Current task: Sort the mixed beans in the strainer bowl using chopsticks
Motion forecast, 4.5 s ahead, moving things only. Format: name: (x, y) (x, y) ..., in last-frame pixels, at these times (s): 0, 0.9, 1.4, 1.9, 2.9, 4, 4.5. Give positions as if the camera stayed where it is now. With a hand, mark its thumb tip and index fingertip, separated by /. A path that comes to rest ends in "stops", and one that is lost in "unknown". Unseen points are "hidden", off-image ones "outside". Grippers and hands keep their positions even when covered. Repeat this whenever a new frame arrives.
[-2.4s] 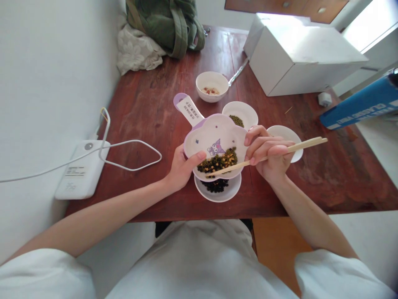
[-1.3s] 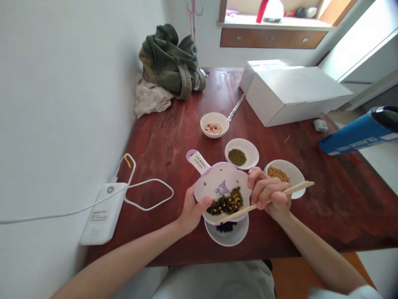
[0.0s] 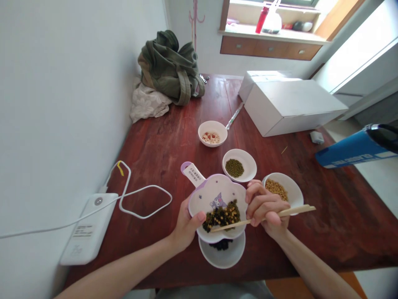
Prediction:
pair of wooden chopsticks: (264, 218) (267, 217) (268, 226) (263, 224) (265, 221) stops
right hand: (272, 223)/(254, 228) (276, 225)/(253, 226) (275, 240)/(253, 233) (265, 231)/(248, 230) (279, 221)/(252, 223) (275, 226)/(251, 224) (274, 224)/(251, 225)

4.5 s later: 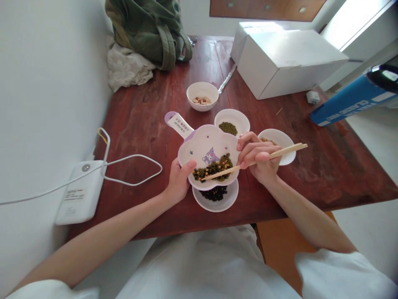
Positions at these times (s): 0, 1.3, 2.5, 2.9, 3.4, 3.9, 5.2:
pair of wooden chopsticks: (255, 162) (267, 154) (266, 161) (258, 164) (258, 160) (252, 159) (252, 160)
right hand: (260, 158)/(240, 172) (295, 135)/(260, 161) (270, 159)/(247, 169) (268, 163)/(245, 174) (264, 157)/(244, 170) (261, 148)/(244, 165) (265, 145)/(244, 166)

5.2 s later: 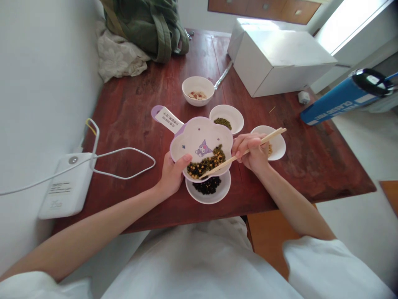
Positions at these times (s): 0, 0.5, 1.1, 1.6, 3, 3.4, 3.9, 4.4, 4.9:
pair of wooden chopsticks: (244, 154) (245, 153) (250, 151) (250, 152) (256, 151) (247, 155) (247, 156) (246, 155) (249, 152)
right hand: (257, 139)/(236, 160) (262, 134)/(241, 157) (260, 137)/(239, 158) (262, 142)/(239, 160) (263, 142)/(240, 159) (251, 149)/(232, 162) (253, 149)/(234, 163) (254, 143)/(235, 162) (258, 138)/(239, 160)

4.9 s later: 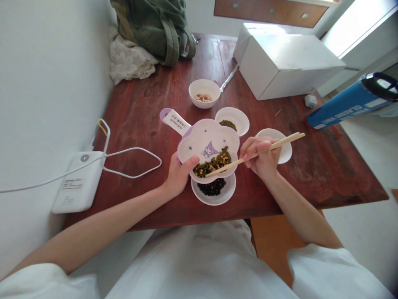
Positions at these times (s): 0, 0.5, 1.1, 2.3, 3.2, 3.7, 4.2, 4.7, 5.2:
right hand: (265, 141)/(244, 162) (265, 142)/(245, 161) (260, 143)/(242, 161) (262, 140)/(242, 161) (265, 136)/(245, 161) (267, 138)/(245, 161) (257, 145)/(240, 163) stops

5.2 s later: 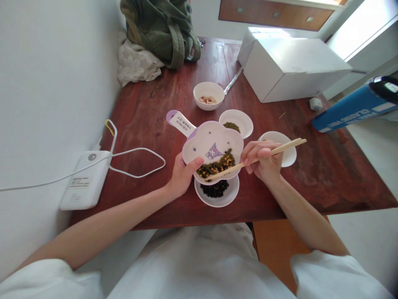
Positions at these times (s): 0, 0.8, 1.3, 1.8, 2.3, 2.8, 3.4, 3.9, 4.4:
pair of wooden chopsticks: (256, 159) (256, 158) (256, 158) (256, 158) (271, 152) (279, 155) (267, 126) (262, 153) (264, 152)
left hand: (201, 157)/(204, 148) (201, 157)/(204, 148) (201, 157)/(204, 149) (201, 157)/(204, 148) (200, 156)/(203, 148) (196, 151)/(202, 144) stops
right hand: (263, 150)/(244, 166) (261, 147)/(245, 164) (264, 147)/(247, 165) (269, 144)/(249, 164) (289, 137)/(259, 158) (270, 160)/(251, 167) (252, 133)/(239, 145) (259, 159)/(241, 166) (267, 148)/(247, 160)

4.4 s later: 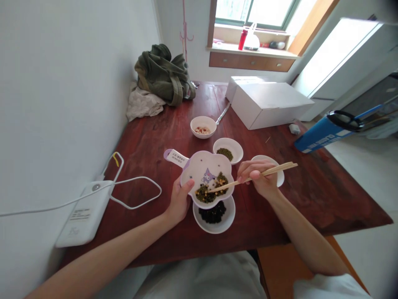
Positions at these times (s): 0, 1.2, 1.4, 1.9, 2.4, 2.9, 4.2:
pair of wooden chopsticks: (252, 178) (244, 185) (245, 185) (247, 184) (246, 184) (247, 181) (260, 178)
left hand: (195, 178)/(198, 175) (195, 179)/(200, 173) (195, 179)/(199, 174) (194, 178)/(199, 174) (197, 175)/(201, 162) (199, 176)/(204, 161) (201, 179)/(205, 164)
right hand: (252, 175)/(239, 185) (242, 182)/(231, 189) (243, 180)/(232, 188) (244, 178)/(234, 189) (245, 177)/(234, 189) (253, 171)/(238, 186) (259, 170)/(245, 185)

